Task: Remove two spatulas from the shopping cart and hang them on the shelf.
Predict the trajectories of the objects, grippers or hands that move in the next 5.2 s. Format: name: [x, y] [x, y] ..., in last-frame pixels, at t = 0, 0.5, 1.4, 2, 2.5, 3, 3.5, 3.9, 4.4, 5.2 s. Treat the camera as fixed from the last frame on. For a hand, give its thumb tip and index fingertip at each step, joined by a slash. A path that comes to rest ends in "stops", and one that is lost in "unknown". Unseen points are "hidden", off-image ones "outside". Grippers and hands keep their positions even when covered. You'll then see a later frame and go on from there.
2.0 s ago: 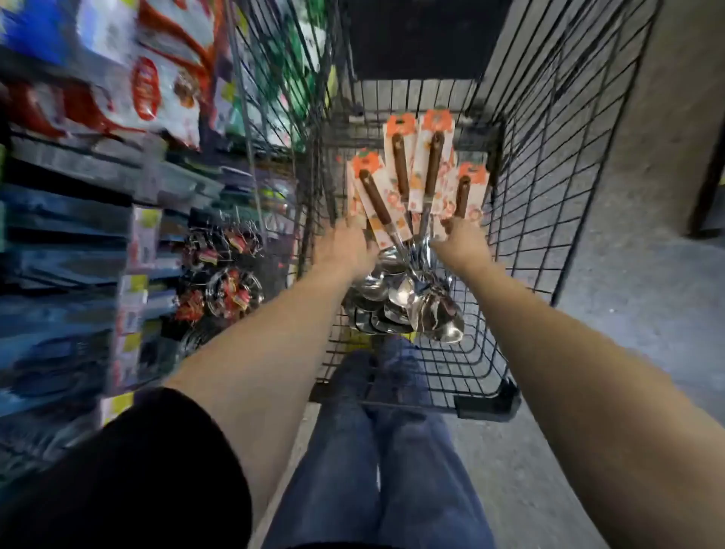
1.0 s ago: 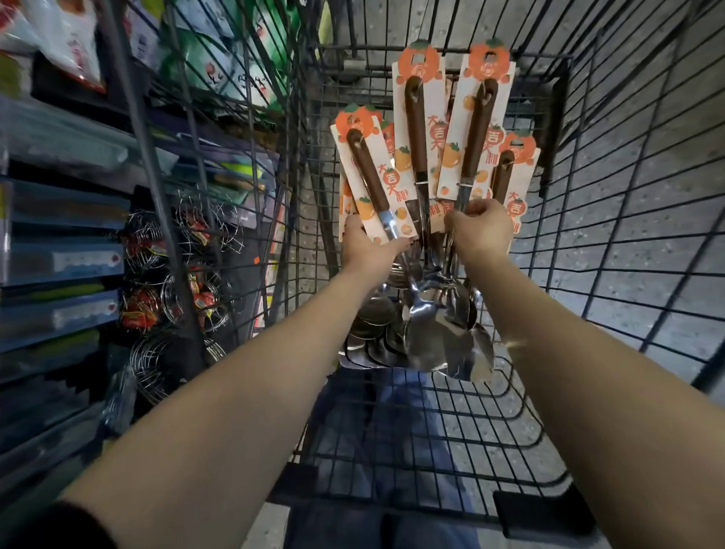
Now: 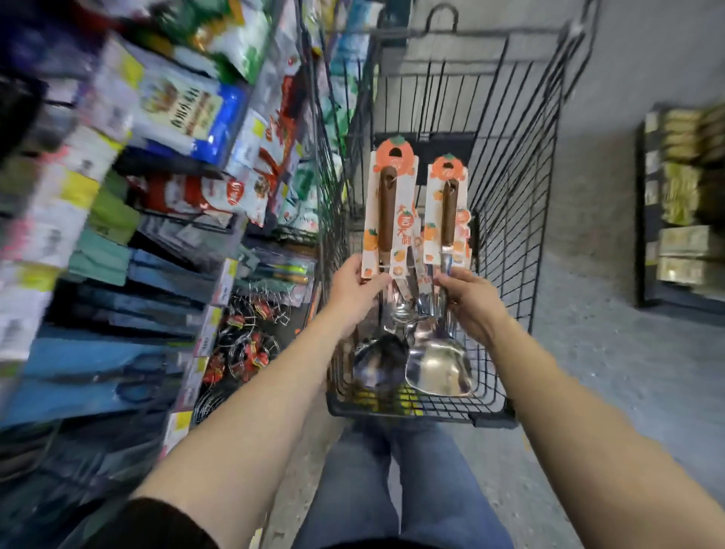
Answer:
wooden-handled steel spatula: [384, 266] [356, 329] hidden hidden hidden hidden hidden hidden hidden hidden
wooden-handled steel spatula: [446, 269] [454, 286] hidden hidden hidden hidden hidden hidden hidden hidden
left hand: [388, 276]/[381, 264] [367, 338]/[351, 317] unknown
right hand: [439, 285]/[434, 279] [445, 335]/[443, 319] unknown

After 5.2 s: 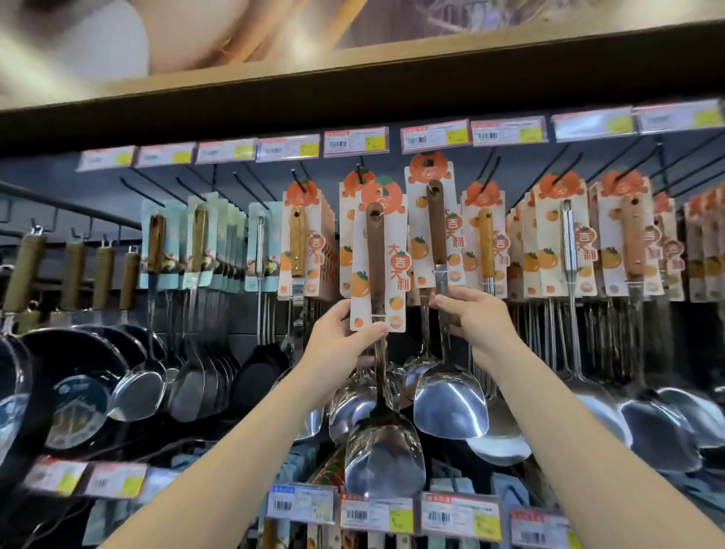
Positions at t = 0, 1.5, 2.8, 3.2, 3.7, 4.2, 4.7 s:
wooden-handled steel spatula: [378, 328] [426, 312] [428, 297] [426, 298] [426, 298] hidden hidden
wooden-handled steel spatula: [442, 289] [431, 304] hidden hidden hidden hidden hidden
left hand: [384, 322]/[376, 301] [430, 308]/[425, 289] [443, 304]/[416, 274] [453, 331]/[444, 302] [705, 507]/[676, 445] unknown
right hand: [434, 298]/[434, 289] [427, 277]/[442, 258] [431, 280]/[442, 271] [480, 310]/[484, 296] outside unknown

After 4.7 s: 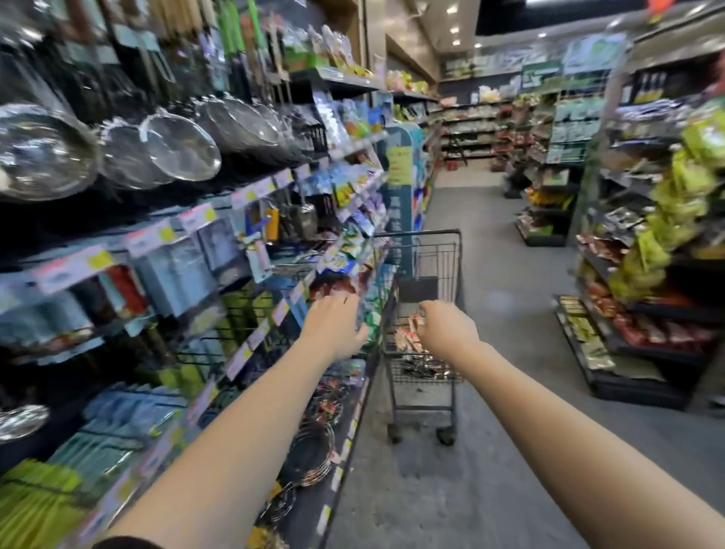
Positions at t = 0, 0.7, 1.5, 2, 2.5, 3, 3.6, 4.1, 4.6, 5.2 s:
wooden-handled steel spatula: hidden [422, 338] [422, 338] [422, 338] [422, 338] [422, 338] [421, 320] [411, 277] [401, 249] [339, 232]
wooden-handled steel spatula: hidden hidden [444, 350] [444, 350] [444, 350] [443, 351] [443, 335] [439, 287] [427, 253] [372, 228]
left hand: [368, 321]/[354, 307] [395, 290]/[388, 285] [422, 302]/[413, 304] [418, 323]/[414, 327] [423, 343]/[423, 346] [427, 348]/[424, 349] [423, 332]/[422, 331] [415, 292]/[414, 287] [411, 264]/[407, 261] [361, 253]/[357, 248]
right hand: [423, 325]/[420, 317] [430, 305]/[431, 299] [448, 306]/[449, 309] [445, 326]/[447, 328] [444, 350]/[446, 354] [440, 354]/[445, 357] [442, 337]/[443, 340] [438, 294]/[437, 293] [428, 258]/[427, 262] [376, 236]/[374, 235]

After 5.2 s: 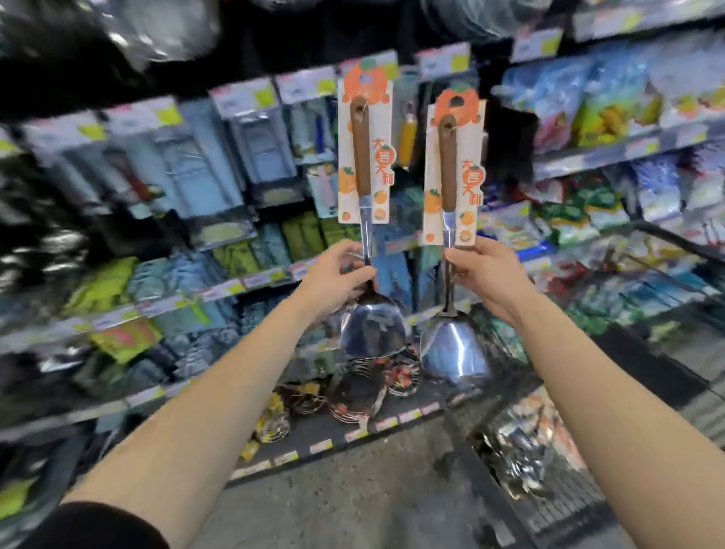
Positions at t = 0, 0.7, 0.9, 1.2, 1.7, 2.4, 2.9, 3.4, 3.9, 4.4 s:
wooden-handled steel spatula: [366, 213] outside outside outside outside outside outside outside outside outside
wooden-handled steel spatula: [449, 235] outside outside outside outside outside outside outside outside outside
left hand: [373, 271]/[368, 258] outside outside outside outside outside outside outside outside outside
right hand: [444, 256]/[439, 252] outside outside outside outside outside outside outside outside outside

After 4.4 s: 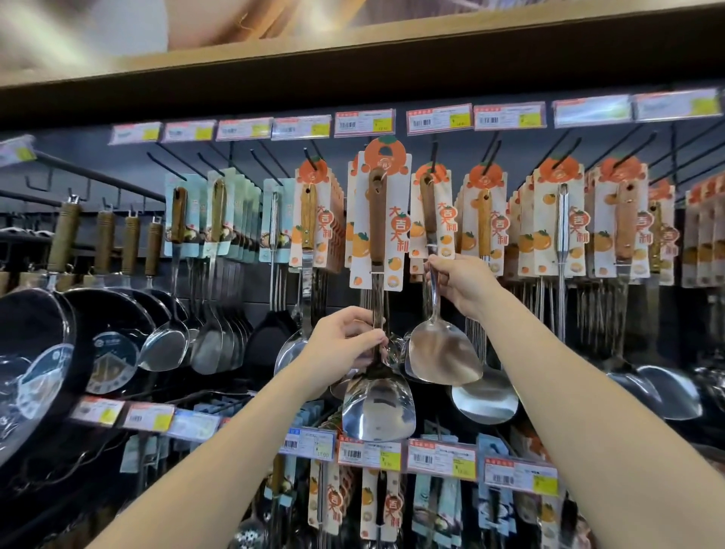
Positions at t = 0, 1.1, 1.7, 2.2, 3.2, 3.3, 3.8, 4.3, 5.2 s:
wooden-handled steel spatula: [377, 285] [431, 265] [426, 268] [431, 263] [428, 274] [427, 275] [439, 273] hidden hidden
left hand: [381, 331]/[379, 324] [434, 301]/[432, 293] [430, 302]/[427, 296] [436, 295]/[434, 289] [427, 293]/[417, 281] [426, 293]/[420, 281] [565, 351]/[554, 325] outside unknown
right hand: [429, 263]/[424, 263] [432, 246]/[447, 211] [427, 248]/[444, 214] [436, 244]/[452, 216] [438, 263]/[436, 252] [442, 272]/[451, 258] [614, 371]/[602, 334] unknown

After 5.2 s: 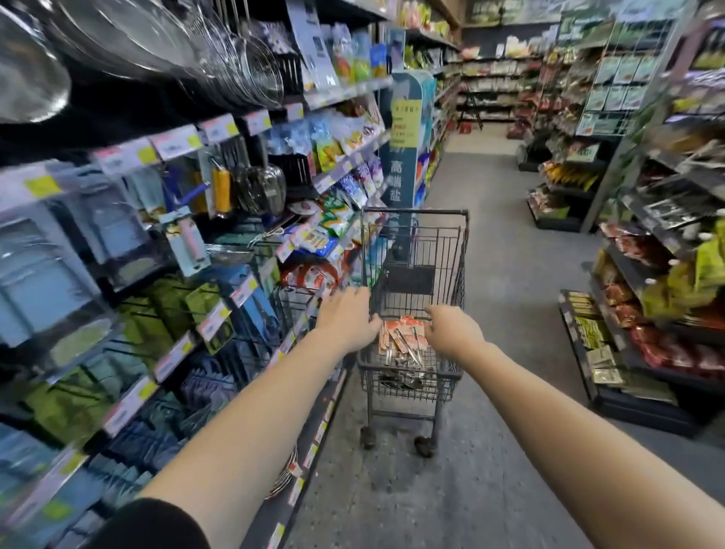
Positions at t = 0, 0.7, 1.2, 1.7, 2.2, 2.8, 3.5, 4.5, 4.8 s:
wooden-handled steel spatula: hidden hidden hidden hidden hidden [412, 339] [391, 342] [394, 337] [394, 327]
all-steel ladle on card: [408, 349] [408, 349] [408, 349] [408, 349] [409, 349] [422, 331] stops
left hand: [378, 312]/[364, 298] [392, 296]/[386, 291] [396, 320]/[389, 319] [398, 351]/[398, 354] [401, 364]/[398, 366] [410, 344]/[409, 351] [393, 346]/[389, 347] [396, 344]/[396, 344] [397, 335]/[396, 333]
right hand: [433, 326]/[424, 310] [424, 315]/[424, 312] [427, 330]/[425, 333] [416, 357]/[413, 357] [409, 365]/[409, 366] [406, 357]/[410, 360] [414, 351]/[414, 350] [412, 351]/[419, 347] [412, 339]/[415, 338]

